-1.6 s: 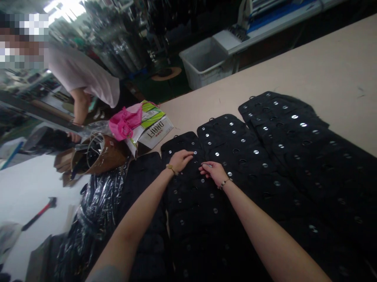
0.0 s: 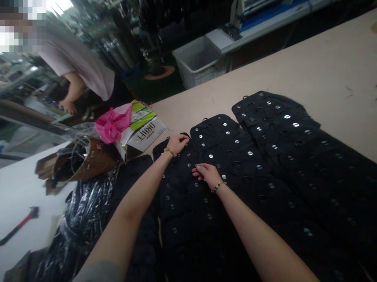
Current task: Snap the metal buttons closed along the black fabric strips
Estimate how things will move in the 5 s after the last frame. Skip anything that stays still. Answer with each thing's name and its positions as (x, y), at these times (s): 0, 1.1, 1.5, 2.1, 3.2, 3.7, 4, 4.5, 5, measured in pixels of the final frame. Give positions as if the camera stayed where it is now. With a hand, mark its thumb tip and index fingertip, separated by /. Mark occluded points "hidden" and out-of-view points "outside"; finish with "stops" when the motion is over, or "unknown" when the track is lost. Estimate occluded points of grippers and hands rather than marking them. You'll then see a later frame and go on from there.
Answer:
handful of small metal discs: (200, 172) (204, 171) (211, 170) (247, 265) hidden hidden hidden outside outside
silver metal snap disc: (188, 139) (179, 138) (179, 138) (179, 138) hidden hidden hidden hidden hidden
silver metal snap disc: hidden (158, 146) (161, 146) (154, 153) hidden hidden hidden hidden hidden
left hand: (188, 141)/(189, 140) (159, 148)/(159, 148) (164, 150)/(164, 148) (207, 183)/(208, 183) unknown
right hand: (196, 166)/(195, 166) (200, 160)/(200, 168) (211, 155)/(212, 163) (248, 234)/(252, 243) unknown

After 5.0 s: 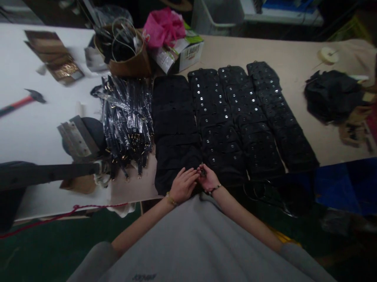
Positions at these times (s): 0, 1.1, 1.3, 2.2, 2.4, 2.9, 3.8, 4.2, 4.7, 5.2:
handful of small metal discs: (202, 172) (202, 176) (203, 173) (202, 170) (200, 170) (201, 170) (196, 170) (195, 171) (195, 170) (185, 171)
left hand: (198, 185)/(202, 176) (193, 176)/(194, 171) (201, 172)/(203, 168) (191, 162)/(191, 161) (190, 161)/(192, 161) (191, 160)/(192, 160) (164, 162)/(166, 161) (166, 161)/(166, 161) (165, 163)/(166, 161) (174, 162)/(177, 161)
right hand: (203, 163)/(200, 167) (199, 173)/(196, 171) (200, 172)/(199, 169) (198, 167)/(198, 165) (197, 167)/(197, 166) (196, 168)/(196, 168) (192, 166)/(191, 166) (194, 167)/(192, 165) (191, 166)/(191, 167) (182, 167)/(181, 166)

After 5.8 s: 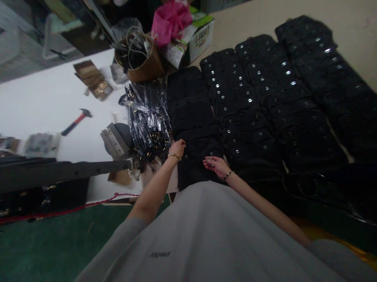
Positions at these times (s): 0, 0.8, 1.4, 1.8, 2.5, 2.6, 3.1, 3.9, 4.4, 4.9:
handful of small metal discs: (210, 163) (212, 163) (217, 148) (219, 149) (212, 149) (212, 149) (214, 150) (213, 153) (215, 146) (216, 135)
silver metal snap disc: hidden (203, 153) (210, 141) stops
silver metal snap disc: hidden hidden hidden hidden hidden hidden hidden hidden (212, 139) (210, 129)
left hand: (185, 145)/(186, 145) (201, 153)/(201, 150) (211, 142)/(211, 142) (210, 142)/(210, 143) (189, 137)/(190, 137) (183, 136)/(184, 135) (183, 136)/(185, 135) (184, 134)/(185, 133) (212, 139)/(213, 139) (208, 130)/(210, 130)
right hand: (207, 160)/(206, 158) (209, 157)/(210, 157) (215, 142)/(216, 142) (216, 145)/(216, 143) (209, 145)/(208, 143) (210, 144)/(208, 143) (212, 145)/(210, 144) (210, 148)/(208, 148) (213, 139)/(213, 138) (216, 130)/(214, 129)

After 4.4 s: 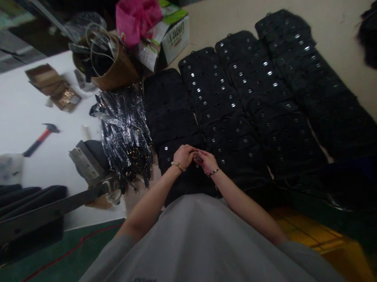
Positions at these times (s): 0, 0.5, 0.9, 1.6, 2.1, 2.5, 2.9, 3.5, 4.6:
handful of small metal discs: (199, 158) (200, 145) (200, 146) (197, 139) (198, 133) (199, 133) (197, 136) (177, 139) (177, 142)
silver metal snap disc: (195, 151) (193, 139) stops
silver metal snap disc: hidden hidden hidden hidden hidden hidden (192, 134) (165, 136) hidden
left hand: (195, 152)/(197, 151) (191, 140)/(194, 140) (192, 139)/(195, 139) (191, 133)/(193, 132) (190, 129)/(192, 130) (191, 128)/(193, 130) (191, 135)/(193, 134) (164, 135)/(165, 136) (171, 138)/(173, 137)
right hand: (196, 151)/(196, 150) (199, 140)/(197, 139) (197, 141)/(196, 140) (193, 134)/(192, 134) (195, 130)/(196, 128) (195, 130)/(197, 128) (192, 134)/(192, 131) (173, 136)/(173, 134) (172, 138)/(175, 136)

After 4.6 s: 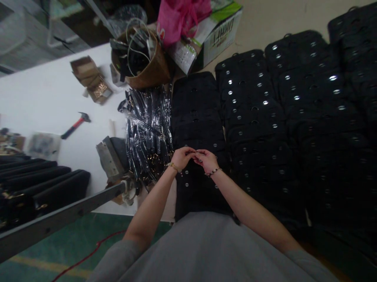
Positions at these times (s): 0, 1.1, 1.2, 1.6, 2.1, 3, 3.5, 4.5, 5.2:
handful of small metal discs: (199, 158) (212, 160) (213, 157) (219, 144) (219, 140) (220, 136) (224, 134) (210, 151) (222, 127)
silver metal snap disc: (194, 153) (186, 140) (184, 137) (185, 138) (186, 137) (186, 135) (186, 135) (184, 139) (184, 139)
silver metal snap disc: hidden hidden hidden hidden hidden hidden hidden (202, 148) (183, 130)
left hand: (194, 153)/(195, 152) (183, 138)/(184, 138) (183, 138)/(185, 136) (185, 140)/(187, 139) (184, 139)/(186, 139) (184, 137)/(187, 138) (185, 136)/(187, 135) (203, 149)/(206, 148) (182, 130)/(182, 130)
right hand: (195, 153)/(198, 151) (208, 153)/(208, 152) (209, 151)/(209, 151) (214, 139)/(214, 138) (214, 134)/(213, 134) (212, 135)/(214, 137) (217, 132)/(219, 133) (204, 146)/(205, 148) (218, 121)/(218, 120)

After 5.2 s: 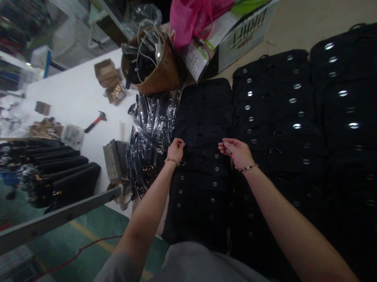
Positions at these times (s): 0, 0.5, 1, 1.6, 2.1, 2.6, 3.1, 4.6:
handful of small metal discs: (227, 149) (227, 150) (227, 149) (229, 149) (229, 148) (230, 143) (226, 136) (227, 135)
silver metal snap disc: hidden hidden (220, 142) (217, 143) (207, 137) (184, 133) stops
left hand: (183, 144)/(183, 144) (188, 141)/(190, 139) (217, 141)/(219, 140) (216, 142)/(217, 142) (203, 136)/(205, 136) (183, 133)/(184, 133) (182, 132)/(184, 131) (213, 131)/(215, 131)
right hand: (224, 142)/(224, 140) (222, 143)/(222, 141) (222, 143)/(223, 143) (224, 143)/(224, 141) (223, 143)/(223, 141) (226, 137)/(224, 135) (220, 131)/(221, 131) (223, 132)/(223, 129)

